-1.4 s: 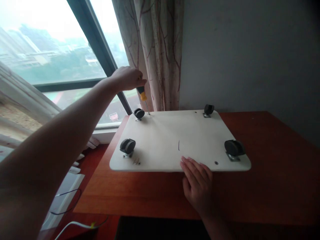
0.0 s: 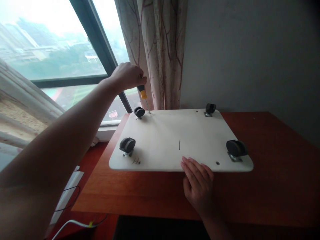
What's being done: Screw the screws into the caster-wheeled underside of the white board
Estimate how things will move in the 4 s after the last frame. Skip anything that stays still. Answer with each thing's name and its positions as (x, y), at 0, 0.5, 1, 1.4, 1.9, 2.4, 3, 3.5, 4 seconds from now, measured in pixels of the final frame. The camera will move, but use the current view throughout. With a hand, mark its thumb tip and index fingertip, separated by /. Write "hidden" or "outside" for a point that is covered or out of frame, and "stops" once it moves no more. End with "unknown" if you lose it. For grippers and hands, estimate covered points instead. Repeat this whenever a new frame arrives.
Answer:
black and yellow screwdriver: (143, 94) (145, 94) (140, 94) (150, 112) (194, 192) (273, 200) (256, 173) (253, 172) (252, 174)
left hand: (146, 79)/(140, 80) (148, 80)/(144, 82) (144, 79)/(137, 78) (135, 100)/(134, 101) (180, 208)/(180, 199) (164, 200)/(174, 194) (143, 189)/(150, 180) (142, 191)/(151, 178) (142, 190)/(151, 177)
right hand: (187, 174)/(180, 164) (188, 174)/(180, 164) (188, 174)/(180, 164) (189, 176)/(180, 166) (193, 202)/(197, 180) (261, 201)/(270, 182) (256, 176)/(258, 166) (251, 176)/(252, 164) (250, 177)/(252, 166)

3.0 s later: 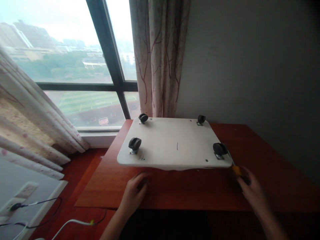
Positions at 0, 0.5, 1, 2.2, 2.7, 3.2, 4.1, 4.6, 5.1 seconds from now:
black and yellow screwdriver: (237, 171) (234, 171) (234, 171) (246, 190) (246, 190) (246, 190) (246, 190) (246, 190) (243, 160)
white board with caster wheels: (174, 141) (174, 141) (174, 141) (174, 142) (175, 136) (177, 145) (175, 152) stops
left hand: (145, 183)/(152, 177) (144, 186)/(152, 175) (144, 185)/(152, 174) (133, 134)/(136, 139) (124, 134)/(126, 132) (123, 141)/(125, 133) (131, 148)/(136, 142) (126, 146)/(127, 141) (126, 157)/(126, 149)
right hand: (237, 174)/(239, 167) (234, 175)/(235, 166) (233, 175)/(235, 167) (213, 139)/(213, 140) (223, 137)/(221, 134) (228, 144)/(222, 137) (222, 147)/(215, 138) (228, 159)/(226, 150) (242, 160)/(242, 155)

